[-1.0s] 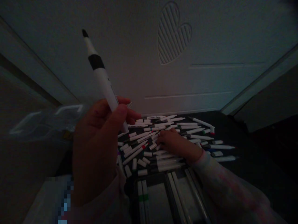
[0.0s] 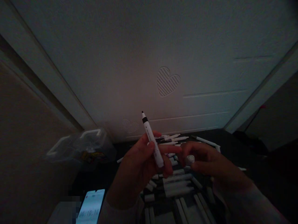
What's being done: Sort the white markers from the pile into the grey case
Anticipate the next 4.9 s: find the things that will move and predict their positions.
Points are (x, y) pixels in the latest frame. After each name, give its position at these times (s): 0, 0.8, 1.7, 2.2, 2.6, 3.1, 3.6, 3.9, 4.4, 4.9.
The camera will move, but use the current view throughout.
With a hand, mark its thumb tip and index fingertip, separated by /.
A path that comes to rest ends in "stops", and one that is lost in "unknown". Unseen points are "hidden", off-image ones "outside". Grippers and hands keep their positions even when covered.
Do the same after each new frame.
white marker with black band: (152, 139) (166, 145) (160, 150) (172, 142) (178, 151) (185, 167) (193, 187) (197, 189) (193, 183) (197, 178)
white marker cap with greyish end: (190, 160) (196, 156) (202, 154) (206, 144) (222, 141) (234, 144) (243, 151) (237, 155) (236, 160) (216, 151)
left hand: (154, 140)/(162, 136) (179, 163)/(173, 145) (182, 163)/(179, 151) (177, 147)/(182, 147) (183, 153)/(183, 156) unknown
right hand: (189, 166)/(185, 162) (202, 163)/(187, 148) (207, 148)/(200, 147) (212, 139)/(202, 141) (220, 132)/(214, 138) (222, 133)/(224, 136) (228, 137)/(233, 144) (233, 142)/(227, 147) (247, 149)/(238, 150) (226, 166)/(223, 137)

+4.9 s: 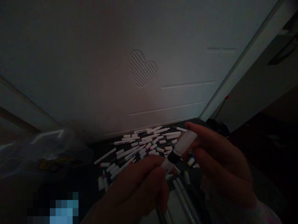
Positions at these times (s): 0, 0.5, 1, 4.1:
white marker with black band: (168, 172) (172, 166) (178, 169) (143, 150)
white marker cap with greyish end: (185, 142) (189, 136) (187, 135) (147, 129)
right hand: (194, 156)/(190, 127) (192, 138)/(189, 127) (190, 131)/(186, 126) (160, 157)/(153, 135)

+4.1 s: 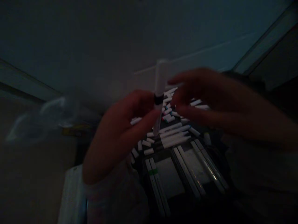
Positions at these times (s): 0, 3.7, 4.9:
white marker with black band: (158, 109) (209, 74) (179, 87)
white marker cap with greyish end: (162, 76) (154, 105) hidden
left hand: (159, 113)/(160, 104) (158, 109)/(159, 108) (178, 107)/(177, 108)
right hand: (184, 115)/(170, 88) (210, 78)/(201, 84) (177, 96)/(165, 97)

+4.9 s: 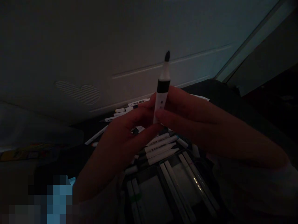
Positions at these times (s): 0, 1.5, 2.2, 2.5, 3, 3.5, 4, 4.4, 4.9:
white marker with black band: (161, 100) (73, 71) (67, 72) (59, 72) (60, 67) (41, 63) hidden (19, 63) (61, 81)
white marker cap with purple end: hidden hidden hidden hidden hidden hidden hidden (135, 140) (174, 112)
left hand: (161, 124)/(161, 124) (98, 108)/(90, 100) (90, 108)/(92, 101) (84, 110)/(85, 100) (84, 107)/(85, 100) (73, 111)/(75, 101) (29, 117)/(40, 100) (52, 110)/(60, 98) (79, 107)/(87, 100)
right hand: (157, 113)/(145, 112) (137, 158)/(133, 156) (134, 158)/(137, 156) (128, 149)/(132, 150) (131, 138)/(145, 167) (131, 160)/(134, 159) (129, 158)/(134, 157) (133, 133)/(124, 136) unknown

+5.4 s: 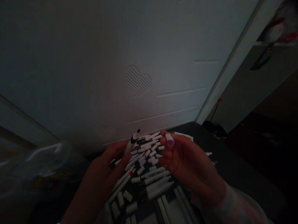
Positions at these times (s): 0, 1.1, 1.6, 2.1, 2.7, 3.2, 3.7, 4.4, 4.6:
white marker with black band: (130, 146) (131, 143) (120, 133) (116, 133) (114, 133) (116, 134) (128, 139) (134, 147) (138, 151)
white marker cap with purple end: (169, 140) (165, 146) hidden hidden hidden hidden hidden hidden hidden
white marker cap with black end: hidden hidden hidden hidden hidden hidden (189, 153) (181, 140) (186, 141)
left hand: (130, 154)/(132, 148) (131, 152)/(128, 148) (124, 148)/(117, 142) (123, 146)/(117, 143) (120, 150)/(115, 145) (121, 152)/(115, 145) (131, 155)/(126, 149) (134, 151)/(134, 152) (140, 156)/(137, 155)
right hand: (170, 135)/(164, 134) (160, 152)/(162, 145) (138, 181)/(140, 178) (140, 173)/(140, 170) (170, 160)/(170, 163) (167, 161)/(168, 161) (190, 149)/(184, 154) (180, 142)/(174, 138) (186, 144)/(182, 139)

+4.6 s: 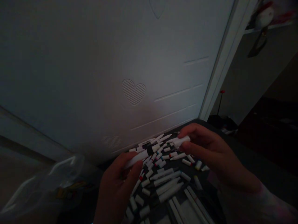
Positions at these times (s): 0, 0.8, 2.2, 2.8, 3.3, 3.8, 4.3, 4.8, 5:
white marker with black band: (141, 156) (147, 162) (168, 157) (150, 178) (153, 180) (148, 182) (157, 194) outside outside
white marker cap with black end: (182, 142) (170, 154) (176, 139) (138, 184) (142, 185) (137, 187) (154, 186) (156, 216) (158, 223)
left hand: (142, 161)/(141, 159) (142, 167)/(140, 162) (155, 161)/(157, 160) (135, 166)/(143, 157) (143, 176)/(157, 166) (138, 178)/(156, 172) (93, 205)/(109, 192) outside outside
right hand: (182, 145)/(179, 140) (174, 161)/(168, 155) (167, 159)/(155, 156) (153, 186)/(145, 176) (157, 186)/(155, 180) (150, 190)/(149, 181) (156, 213)/(158, 211) outside/(148, 214) outside/(149, 221)

